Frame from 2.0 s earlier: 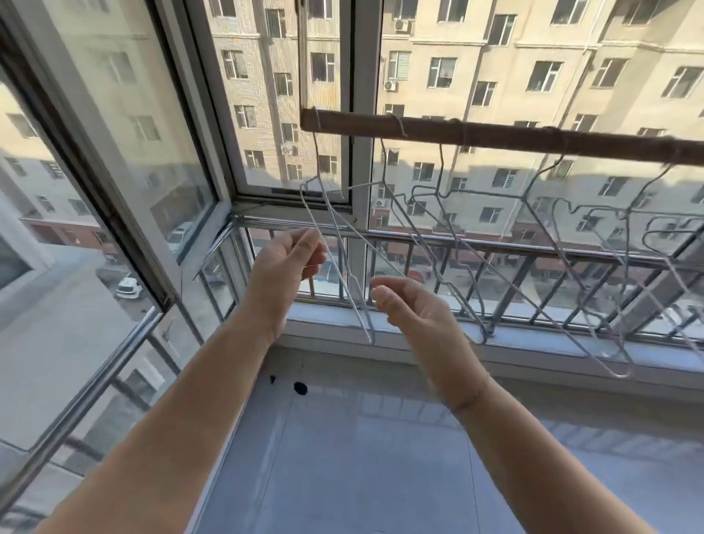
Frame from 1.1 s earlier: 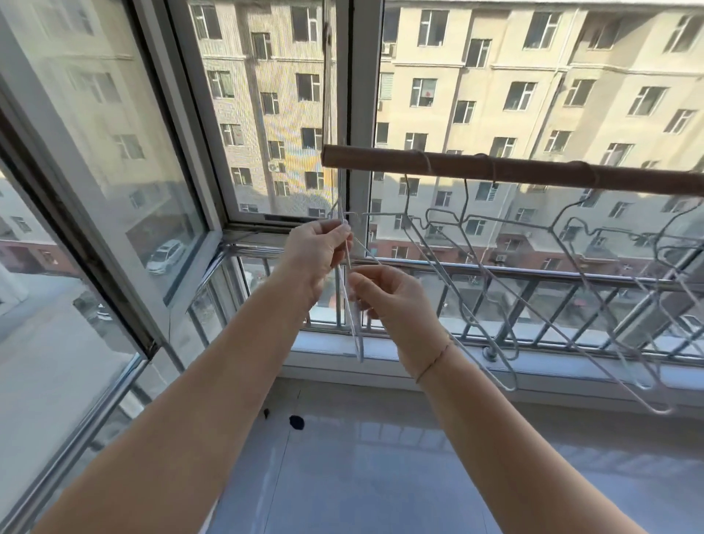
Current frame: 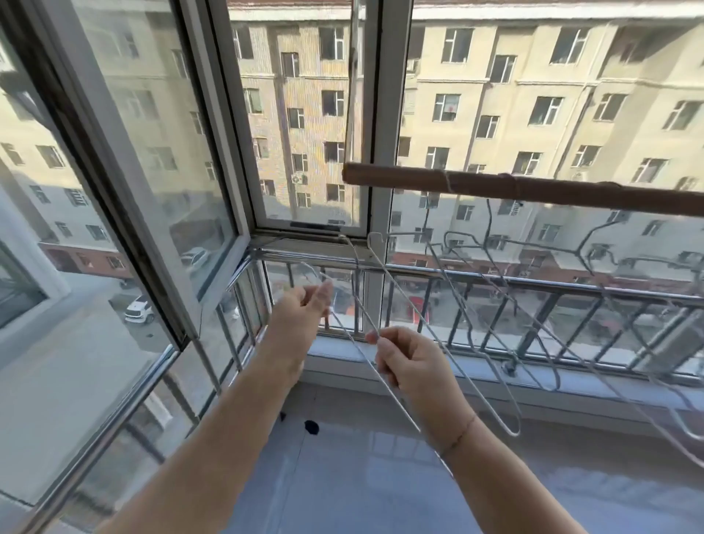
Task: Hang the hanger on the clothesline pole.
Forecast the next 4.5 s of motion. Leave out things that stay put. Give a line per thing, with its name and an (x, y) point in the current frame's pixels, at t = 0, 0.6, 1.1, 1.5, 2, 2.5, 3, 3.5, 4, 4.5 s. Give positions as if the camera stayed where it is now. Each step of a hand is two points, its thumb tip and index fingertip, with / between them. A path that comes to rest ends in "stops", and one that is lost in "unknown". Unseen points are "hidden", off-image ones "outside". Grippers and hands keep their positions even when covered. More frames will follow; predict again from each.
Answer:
white wire hanger: (372, 352) (384, 327) (344, 301) (336, 272) stops
white wire hanger: (451, 325) (451, 325) (451, 325) (440, 290) (439, 270) (401, 355) (422, 396) (474, 389) (455, 308) (420, 314)
left hand: (332, 280)/(334, 295) (376, 228)/(386, 233) (361, 236)/(366, 241) (440, 242)/(432, 235) (435, 229)/(440, 221) (414, 337)/(418, 331) (403, 366)/(415, 364) (476, 314)/(476, 322) (448, 222)/(452, 230) (434, 242)/(434, 248)
right hand: (379, 339)/(365, 341) (375, 268)/(358, 257) (391, 287)/(388, 265) (456, 310)/(461, 291) (438, 281)/(429, 275) (448, 331)/(444, 315) (454, 379)/(445, 387) (467, 332)/(452, 329) (435, 278)/(416, 273) (421, 293)/(409, 292)

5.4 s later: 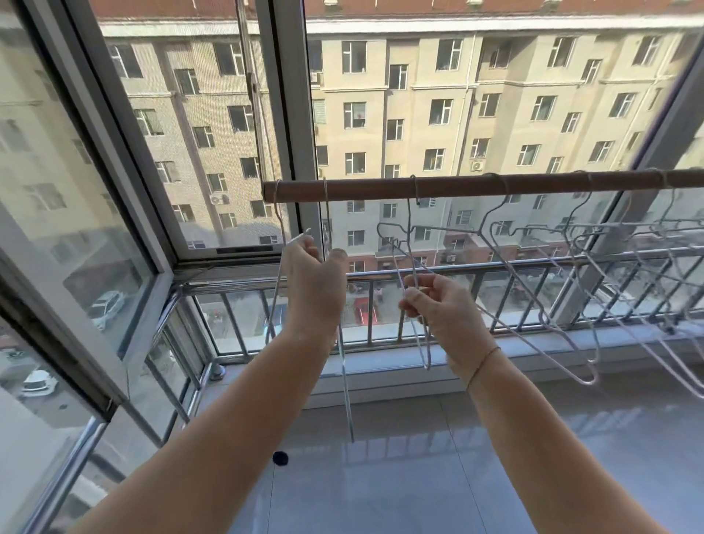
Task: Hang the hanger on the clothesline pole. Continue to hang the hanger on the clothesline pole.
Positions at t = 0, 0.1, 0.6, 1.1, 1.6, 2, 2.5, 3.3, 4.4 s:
white wire hanger: (339, 325) (332, 300) stops
white wire hanger: (412, 286) (414, 283) (421, 274) (405, 342) (428, 369) (436, 351) (398, 297) (384, 285) (384, 285)
pink wire hanger: hidden hidden (668, 299) (668, 299) (668, 299) (668, 299) (668, 299) (668, 299) (652, 279)
left hand: (337, 247)/(320, 237) (351, 241)/(327, 218) (408, 253)/(419, 270) (408, 300)/(409, 300) (418, 347)/(424, 348) (416, 302)/(412, 299) (399, 252)/(406, 258) (506, 242)/(497, 228) (633, 234)/(648, 230)
right hand: (408, 290)/(403, 285) (411, 282)/(403, 275) (411, 265)/(401, 275) (432, 313)/(417, 316) (454, 352)/(443, 348) (464, 358)/(469, 374) (416, 288)/(413, 291) (510, 290)/(511, 282) (646, 256)/(638, 254)

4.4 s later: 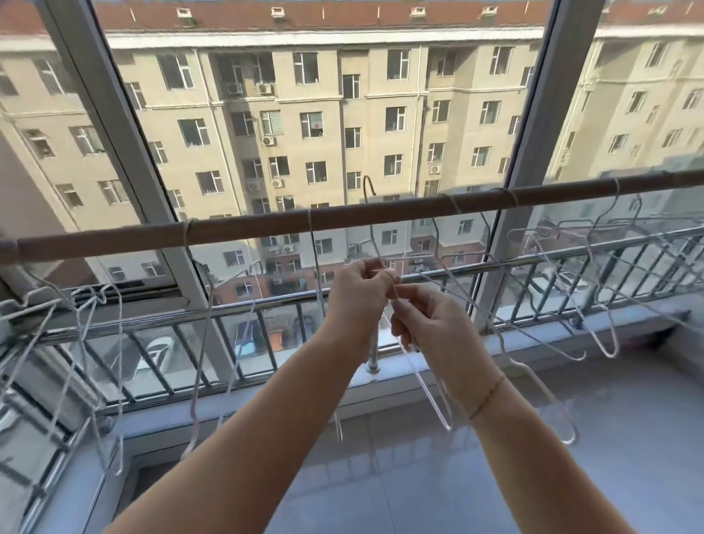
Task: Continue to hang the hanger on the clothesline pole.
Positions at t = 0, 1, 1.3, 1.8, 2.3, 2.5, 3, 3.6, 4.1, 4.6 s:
pink wire hanger: (401, 325) (386, 381) (404, 410) (429, 420) (374, 366) (364, 367) (370, 334) stops
pale pink wire hanger: (484, 325) (484, 325) (484, 325) (484, 325) (484, 325) (484, 325) (484, 325) (501, 344) (470, 325) (437, 394)
left hand: (391, 272)/(399, 268) (349, 381)/(373, 374) (359, 380)/(373, 377) (418, 332)/(421, 354) (353, 259)/(372, 275) (354, 272)/(370, 284) (427, 265)/(427, 257) (464, 275)/(472, 276) (439, 269)/(442, 261) (437, 377)/(452, 369)
right hand: (392, 299)/(382, 298) (397, 363)/(388, 346) (417, 384)/(407, 390) (406, 365)/(396, 356) (350, 285)/(338, 279) (351, 292)/(342, 292) (468, 285)/(467, 265) (479, 324)/(477, 343) (462, 285)/(451, 313) (463, 361)/(447, 335)

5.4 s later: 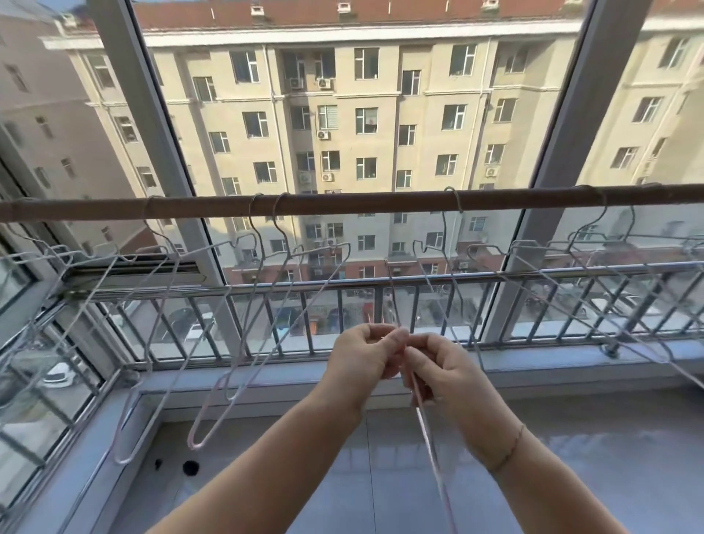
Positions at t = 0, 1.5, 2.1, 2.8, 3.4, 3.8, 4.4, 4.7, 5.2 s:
pale pink wire hanger: (420, 402) (367, 307) stops
pink wire hanger: (453, 292) (453, 292) (461, 306) (461, 315) (458, 341) (461, 328) (435, 305) (420, 323) (628, 280)
left hand: (406, 330)/(404, 333) (363, 244)/(347, 223) (452, 275)/(437, 254) (469, 271)/(477, 274) (455, 320)/(468, 318) (447, 272)/(427, 270) (433, 256)/(440, 262) (416, 273)/(421, 282) (524, 255)/(495, 208)
right hand: (404, 347)/(393, 349) (387, 282)/(386, 267) (437, 295)/(454, 279) (476, 288)/(474, 285) (502, 329)/(489, 330) (508, 311)/(497, 312) (442, 282)/(426, 274) (427, 298)/(413, 294) (584, 273)/(578, 259)

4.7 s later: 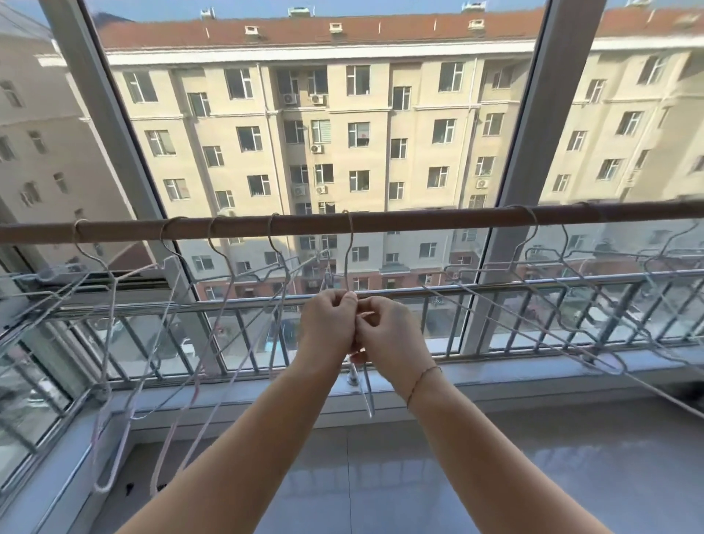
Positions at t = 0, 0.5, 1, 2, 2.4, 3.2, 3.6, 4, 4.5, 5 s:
pink wire hanger: (357, 341) (483, 314) stops
pale pink wire hanger: (517, 308) (517, 308) (517, 308) (580, 388) (561, 375) (626, 383) (572, 372) (554, 337) (550, 344) (539, 324)
left hand: (351, 291)/(358, 299) (438, 275)/(409, 228) (603, 277)/(572, 247) (581, 334)/(594, 326) (551, 372)/(578, 371) (608, 302)/(616, 306) (571, 283)/(584, 289) (551, 261)/(573, 260) (604, 259)/(586, 223) outside
right hand: (356, 317)/(343, 313) (502, 291)/(497, 277) (611, 312)/(609, 300) (602, 341)/(590, 337) (589, 369)/(572, 357) (620, 331)/(615, 340) (576, 311)/(579, 318) (558, 284)/(548, 285) (568, 294)/(554, 292) outside

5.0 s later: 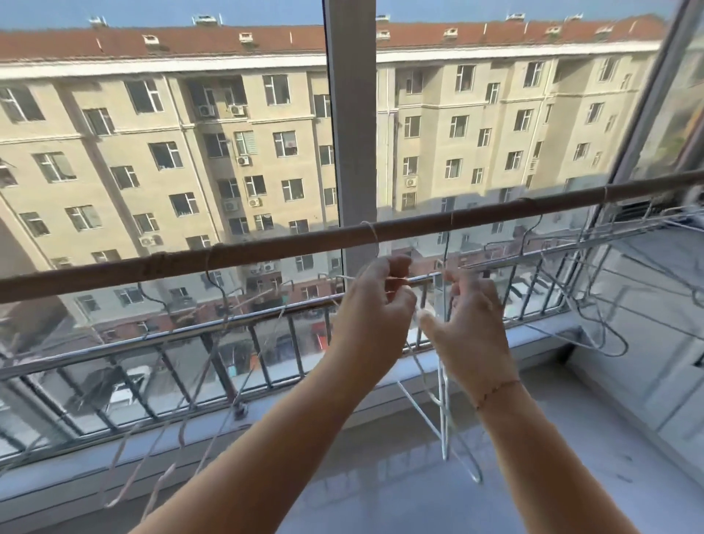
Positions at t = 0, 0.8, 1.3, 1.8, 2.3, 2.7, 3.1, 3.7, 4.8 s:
white wire hanger: (442, 347) (463, 324) (471, 312) (438, 358) (492, 397) (551, 369) (493, 347) (422, 337) (463, 331)
left hand: (408, 283)/(415, 256) (446, 303)/(442, 305) (438, 269)/(452, 274) (433, 348)/(446, 343) (449, 369)/(452, 366) (503, 314)/(504, 324) (445, 264)/(455, 271) (414, 252)/(404, 241) (570, 258)/(557, 264)
right hand: (419, 308)/(440, 269) (440, 325)/(446, 339) (447, 294)/(452, 301) (467, 331)/(455, 319) (505, 379)/(499, 391) (510, 328)/(495, 338) (455, 278)/(441, 288) (417, 298)/(406, 304) (588, 270)/(577, 268)

